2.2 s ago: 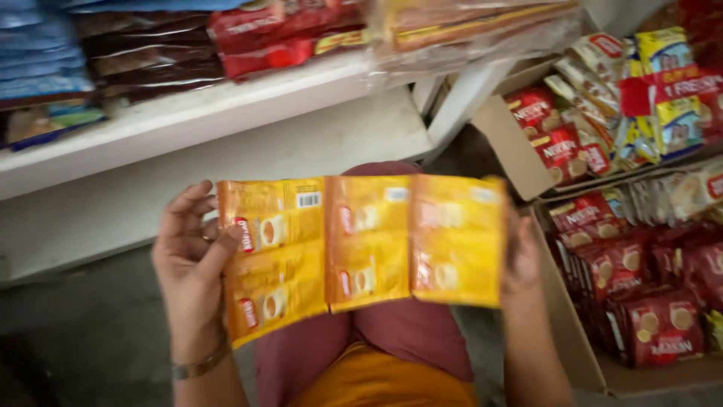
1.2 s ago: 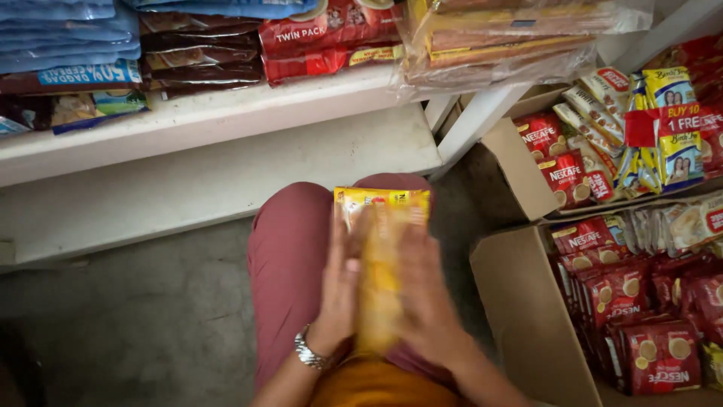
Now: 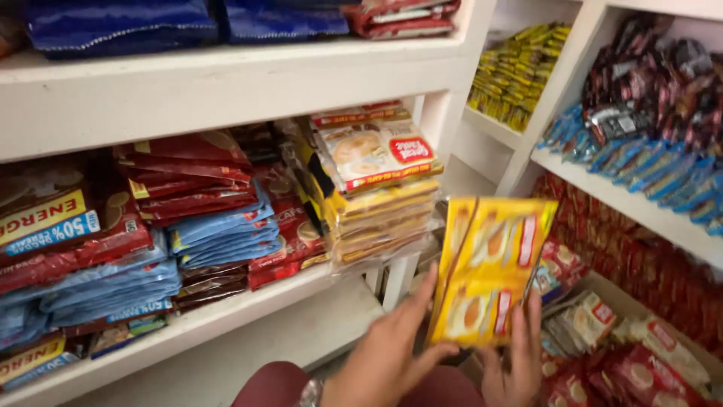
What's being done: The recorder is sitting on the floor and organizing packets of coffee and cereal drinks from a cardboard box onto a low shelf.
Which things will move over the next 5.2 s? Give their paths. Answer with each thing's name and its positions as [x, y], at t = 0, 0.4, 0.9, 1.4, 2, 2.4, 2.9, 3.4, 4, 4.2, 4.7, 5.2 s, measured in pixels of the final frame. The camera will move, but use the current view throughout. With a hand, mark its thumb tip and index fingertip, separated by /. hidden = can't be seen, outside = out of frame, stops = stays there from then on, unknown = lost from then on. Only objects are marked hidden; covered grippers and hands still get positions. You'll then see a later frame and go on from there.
yellow Kopiko coffee sachet strip: [493, 271] [477, 85] [435, 26] [431, 25] hidden hidden hidden hidden hidden hidden hidden hidden
red Nescafe coffee sachet strip: [556, 393] [556, 393] [556, 393] [556, 393] [556, 393] [556, 393] [576, 401] [595, 391] [528, 379] [459, 395] [358, 400] outside
left hand: [454, 352]/[427, 263] [448, 156]/[395, 31] [425, 35]/[397, 17] [398, 37]/[397, 32] [445, 196]/[458, 177] [503, 405]/[506, 396] outside/[520, 405] outside/[507, 386] [485, 382]/[490, 368] [416, 382]/[418, 393] outside/[249, 394] outside
right hand: [483, 337]/[519, 306] [489, 146]/[525, 95] [478, 30]/[480, 21] [471, 35]/[458, 25] [495, 199]/[489, 173] [566, 400]/[561, 389] outside/[569, 406] [621, 401]/[635, 403] [517, 387]/[542, 378] [632, 384]/[631, 375] [466, 382]/[465, 364] [462, 367]/[455, 365]

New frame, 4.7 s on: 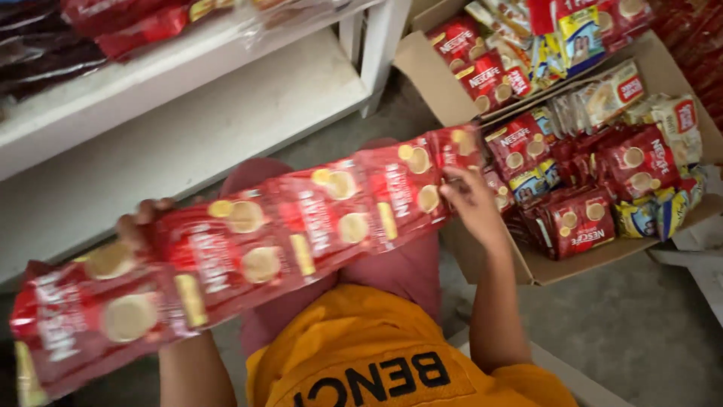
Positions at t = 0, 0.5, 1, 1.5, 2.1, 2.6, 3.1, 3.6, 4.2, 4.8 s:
red Nescafe coffee sachet strip: [311, 224] [293, 261] [292, 269] [297, 265] [293, 237] [323, 210] [321, 208] [326, 214] [274, 233] [288, 219]
left hand: [148, 299]/[140, 253] [119, 331]/[140, 295] [145, 358]/[163, 363] [170, 336]/[172, 330] [162, 325]/[160, 310] [176, 287]/[159, 289] [193, 294]/[166, 284] [196, 287]/[166, 286] [193, 290]/[169, 289] [228, 272]/[207, 266]
right hand: [442, 191]/[445, 171] [441, 169]/[434, 165] [433, 173]/[436, 169] [444, 156]/[447, 155] [468, 160]/[455, 148] [529, 150]/[510, 118] [474, 166]/[469, 148] [457, 181]/[472, 163] [403, 231]/[394, 184] [457, 177]/[440, 160]

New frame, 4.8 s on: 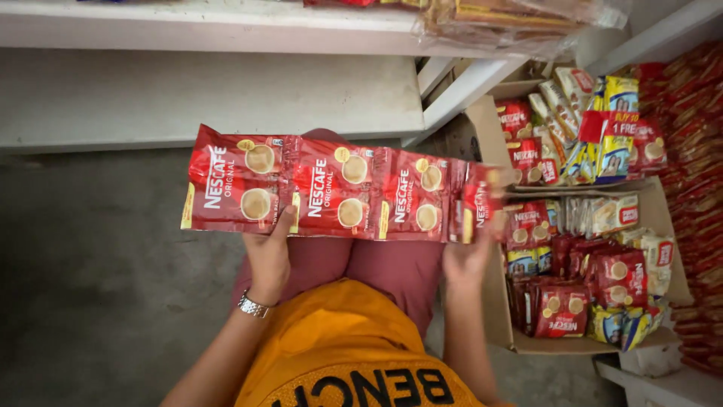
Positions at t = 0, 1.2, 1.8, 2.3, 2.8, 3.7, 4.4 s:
red Nescafe coffee sachet strip: [356, 192] [367, 192] [368, 192] [386, 200] [387, 195] [389, 190] [304, 190]
left hand: [291, 210]/[275, 196] [328, 211]/[323, 198] [301, 210]/[289, 185] [328, 220]/[349, 184] [360, 231]/[381, 186] [364, 226]/[380, 185] [259, 204]/[230, 169]
right hand: [509, 226]/[495, 207] [428, 211]/[456, 177] [401, 205]/[419, 168] [404, 209]/[413, 175] [406, 211]/[413, 180] [400, 246]/[428, 192] [307, 238]/[294, 198]

